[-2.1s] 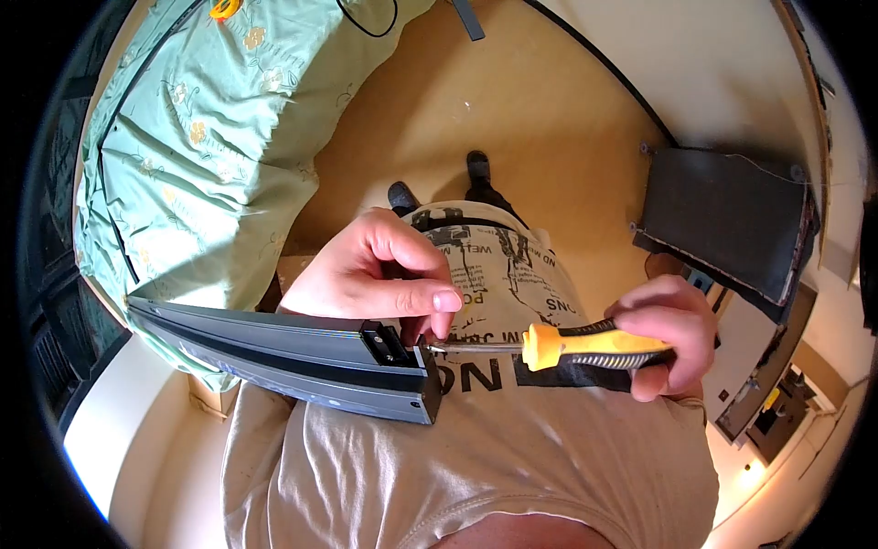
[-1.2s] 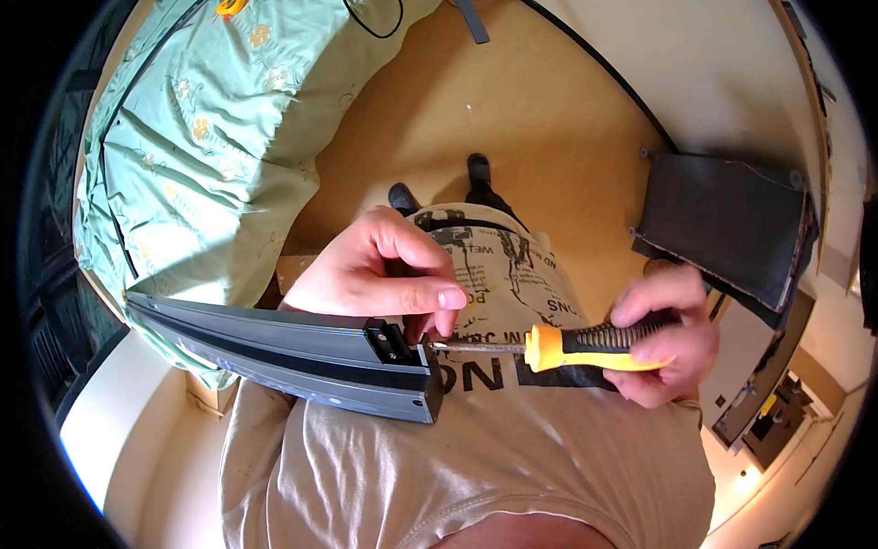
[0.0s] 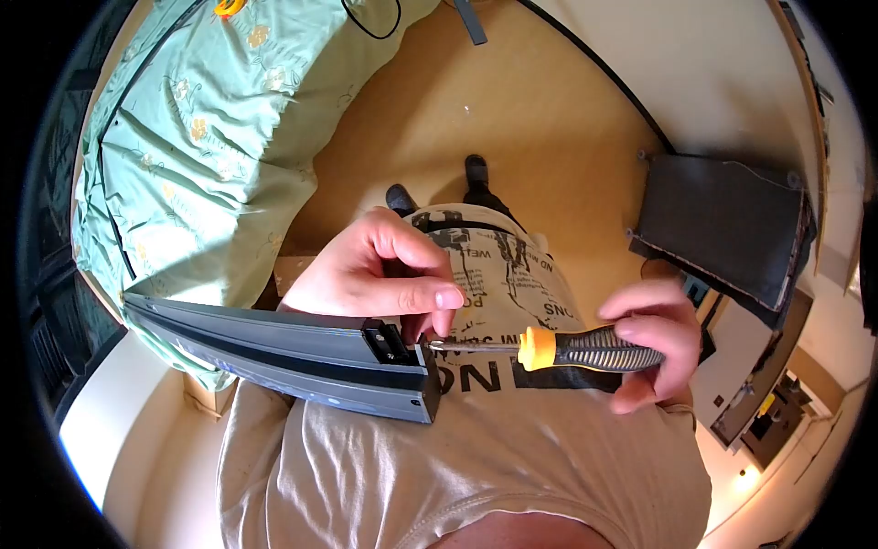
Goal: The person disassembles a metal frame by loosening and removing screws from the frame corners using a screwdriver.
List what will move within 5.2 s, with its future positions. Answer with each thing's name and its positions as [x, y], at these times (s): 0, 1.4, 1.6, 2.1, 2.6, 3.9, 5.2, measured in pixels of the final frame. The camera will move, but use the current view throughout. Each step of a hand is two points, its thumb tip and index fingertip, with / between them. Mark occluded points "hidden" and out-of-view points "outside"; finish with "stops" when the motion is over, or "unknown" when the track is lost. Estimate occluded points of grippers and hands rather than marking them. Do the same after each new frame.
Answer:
yellow and black screwdriver: [564, 349] [567, 341] [564, 345] [560, 335] [566, 330] [548, 339] [465, 156]
wide grey metal rail: [280, 351] [277, 351] [277, 351] [276, 349] [275, 347] [274, 357] [189, 275]
left hand: [459, 299]/[440, 327] [460, 299]/[439, 324] [455, 293]/[435, 323] [454, 291]/[434, 328] [455, 292]/[431, 329] [454, 296]/[434, 327] [177, 262]/[185, 248]
right hand: [594, 396]/[626, 343] [596, 395]/[625, 328] [596, 399]/[626, 323] [588, 368]/[611, 330] [596, 375]/[634, 293] [575, 335]/[564, 337] [440, 178]/[457, 159]

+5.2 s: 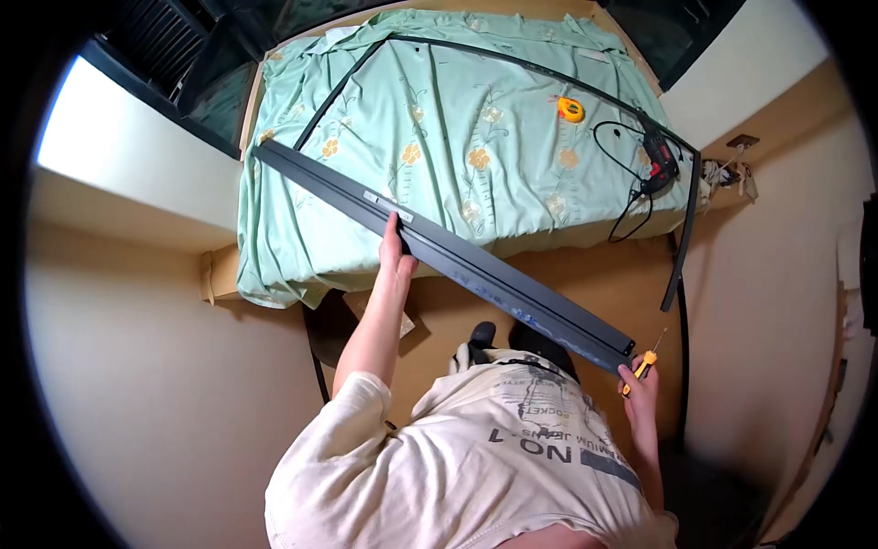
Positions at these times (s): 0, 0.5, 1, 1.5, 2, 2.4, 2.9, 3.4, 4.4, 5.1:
yellow and black screwdriver: [643, 366] [674, 258] [641, 232] [643, 209] [644, 189] [697, 236] [699, 233] [736, 232] [770, 189] [770, 260]
wide grey metal rail: [439, 250] [488, 219] [439, 187] [453, 206] [521, 177] [496, 189] [512, 178] [504, 178] stops
thin U-shaped grey metal frame: [556, 74] [556, 74] [556, 74] [556, 74] [556, 74] [556, 74] [587, 90] [614, 70] [612, 30] [596, 137]
left hand: [395, 212]/[408, 214] [432, 203]/[447, 206] [432, 172]/[441, 176] [461, 197]/[467, 203] [434, 180]/[442, 179] [432, 173]/[440, 176] [494, 178]/[489, 193] [628, 92]/[624, 99] [772, 147]/[765, 151] [739, 334]/[724, 331]
right hand: [624, 367]/[638, 365] [659, 261]/[668, 262] [629, 237]/[637, 237] [647, 237]/[651, 237] [632, 193]/[637, 194] [691, 226]/[691, 235] [688, 228]/[685, 229] [723, 223]/[720, 224] [767, 185]/[757, 188] [764, 260]/[757, 227]

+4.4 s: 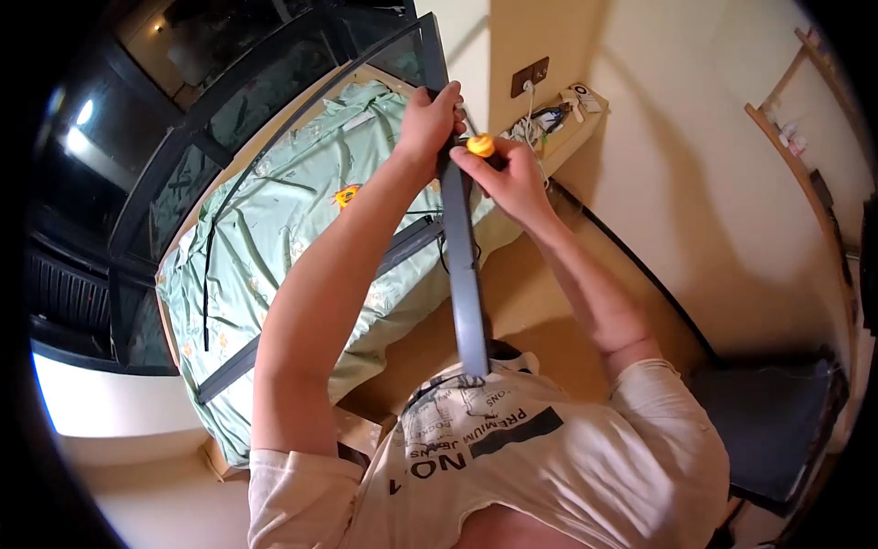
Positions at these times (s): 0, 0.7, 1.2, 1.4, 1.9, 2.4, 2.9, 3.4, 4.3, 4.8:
yellow and black screwdriver: [481, 147] [517, 260] [572, 273] [583, 318] [598, 340] [607, 318] [558, 317] [544, 321] [536, 319] [536, 321]
thin U-shaped grey metal frame: [309, 107] [372, 263] [425, 264] [424, 255] [421, 270] [423, 298] [411, 336] [411, 342] [404, 346] [401, 348]
small silver screw: hidden hidden hidden hidden hidden hidden [500, 408] [503, 406] [505, 390] [504, 397]
left hand: [460, 85]/[457, 99] [447, 427]/[448, 417] [471, 290]/[492, 303] [466, 284]/[489, 297] [455, 300]/[487, 313] [472, 363]/[491, 363] [483, 413]/[498, 415] stops
right hand: [459, 156]/[464, 164] [484, 282]/[454, 241] [567, 311]/[557, 261] [598, 341]/[595, 291] [608, 385]/[649, 322] [655, 327]/[635, 265] [604, 322]/[567, 262] [575, 284]/[536, 263] [561, 272]/[525, 258] [548, 268]/[528, 268]

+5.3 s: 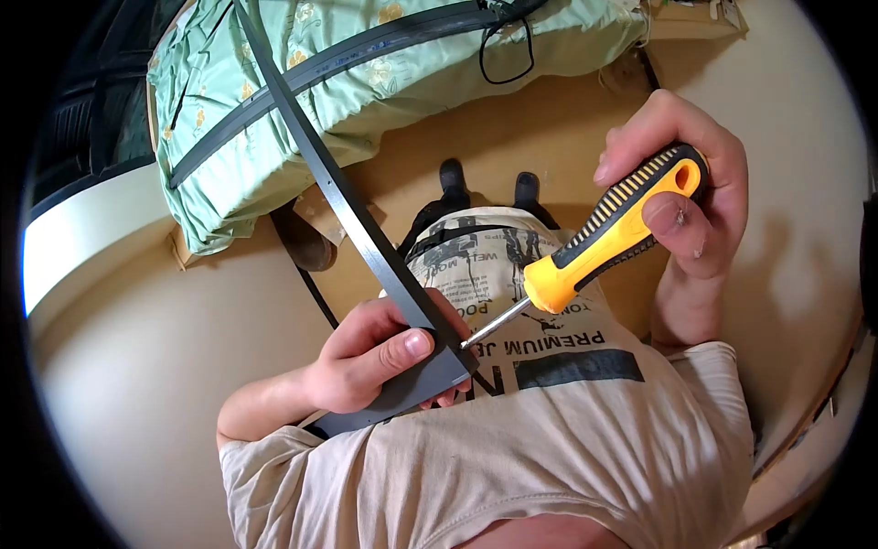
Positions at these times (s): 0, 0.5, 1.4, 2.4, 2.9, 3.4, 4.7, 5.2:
yellow and black screwdriver: [584, 257] [567, 262] [567, 255] [572, 268] [574, 283] [648, 288] [625, 310] [592, 275]
thin U-shaped grey metal frame: [329, 178] [325, 181] [326, 179] [300, 199] [307, 198] [315, 199] [459, 108] [437, 86]
small silver screw: [462, 346] [453, 345] [456, 344] [471, 358] [456, 358] [524, 362] [535, 234] [524, 204]
left hand: [424, 334]/[463, 339] [419, 338]/[454, 350] [415, 329]/[459, 342] [378, 322]/[459, 354] [385, 316]/[464, 347] [410, 353]/[486, 349] [511, 210]/[539, 212] [530, 191]/[524, 208]
right hand: [654, 211]/[611, 164] [672, 262]/[617, 177] [673, 254]/[601, 199] [689, 187]/[586, 130] [687, 275]/[628, 149] [735, 279]/[697, 173] [646, 348]/[666, 315] [592, 313]/[599, 249]

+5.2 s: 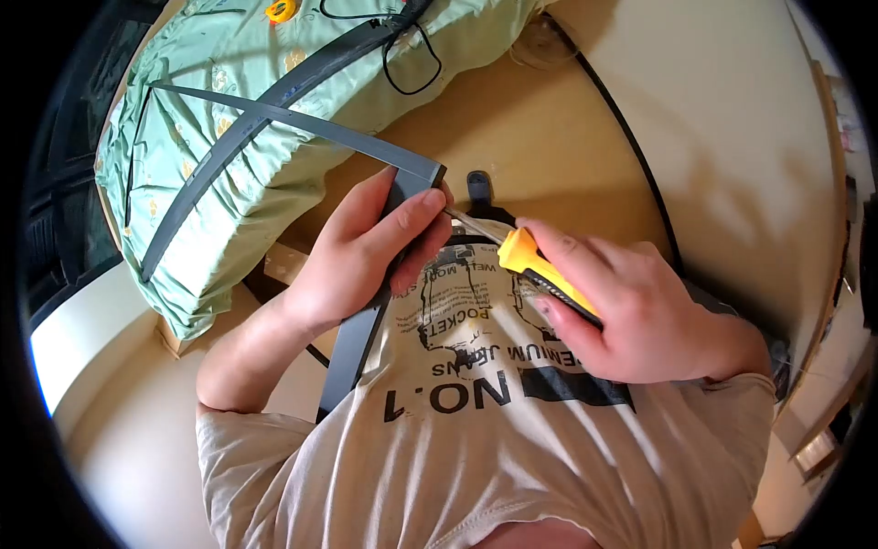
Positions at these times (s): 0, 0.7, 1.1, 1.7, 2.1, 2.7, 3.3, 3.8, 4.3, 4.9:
yellow and black screwdriver: [535, 266] [520, 245] [502, 236] [503, 242] [479, 234] [471, 239] [473, 226] [456, 238] [452, 241] [464, 241]
thin U-shaped grey metal frame: [302, 121] [276, 113] [269, 109] [255, 112] [245, 108] [233, 107] [226, 110] [221, 112] [215, 115] [179, 104]
small silver screw: [421, 215] [408, 182] [398, 183] [380, 184] [370, 175] [359, 168] [356, 169] [339, 171] [335, 174] hidden
left hand: [434, 195]/[438, 215] [383, 154]/[426, 183] [393, 164]/[421, 180] [408, 204]/[402, 190] [388, 181]/[391, 180] [370, 177]/[382, 165] [361, 177]/[375, 171] [352, 180]/[367, 174] [346, 184]/[361, 178] [324, 158]/[352, 181]
right hand: [549, 308]/[534, 234] [563, 271]/[526, 222] [541, 269]/[495, 223] [535, 282]/[496, 191] [509, 275]/[462, 213] [492, 287]/[473, 189] [520, 271]/[493, 200] [483, 277]/[472, 225] [510, 296]/[491, 220] [526, 323]/[547, 220]

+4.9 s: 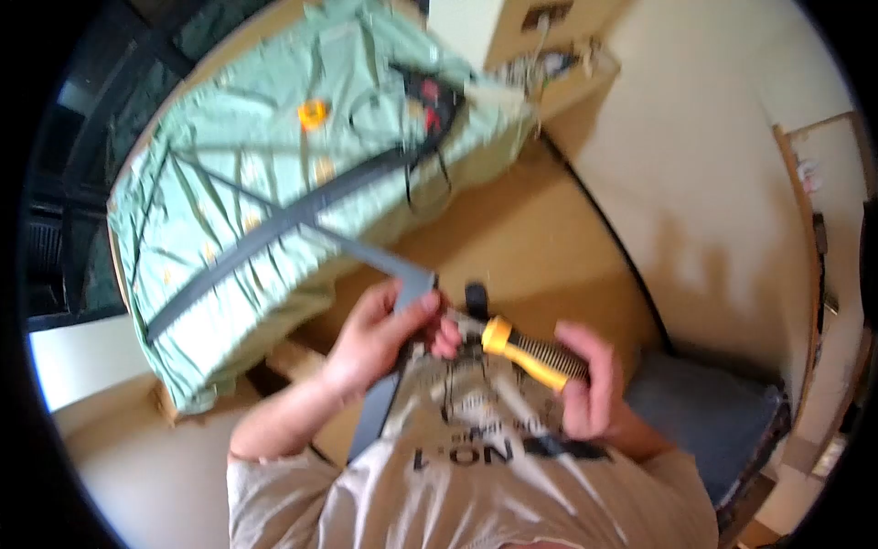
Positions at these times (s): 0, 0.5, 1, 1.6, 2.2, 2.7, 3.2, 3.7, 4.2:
yellow and black screwdriver: [516, 347] [522, 353] [515, 353] [515, 338] [520, 322] [519, 309] [516, 301] [516, 306] [520, 309]
thin U-shaped grey metal frame: [302, 224] [240, 218] [232, 219] [297, 222] [311, 209] stops
small silver screw: hidden hidden hidden [427, 298] [433, 286] [431, 277] [433, 274] [437, 277] [443, 280]
left hand: [430, 296]/[442, 311] [413, 295]/[447, 309] [398, 285]/[441, 302] [390, 273]/[437, 294] [399, 257]/[443, 274] [396, 248]/[442, 266] stops
right hand: [554, 389]/[562, 332] [564, 387]/[564, 347] [562, 380]/[557, 334] [568, 365]/[566, 316] [567, 343]/[561, 297] [556, 330]/[560, 289] [563, 331]/[557, 286] [545, 331]/[537, 290] [554, 333]/[543, 296]

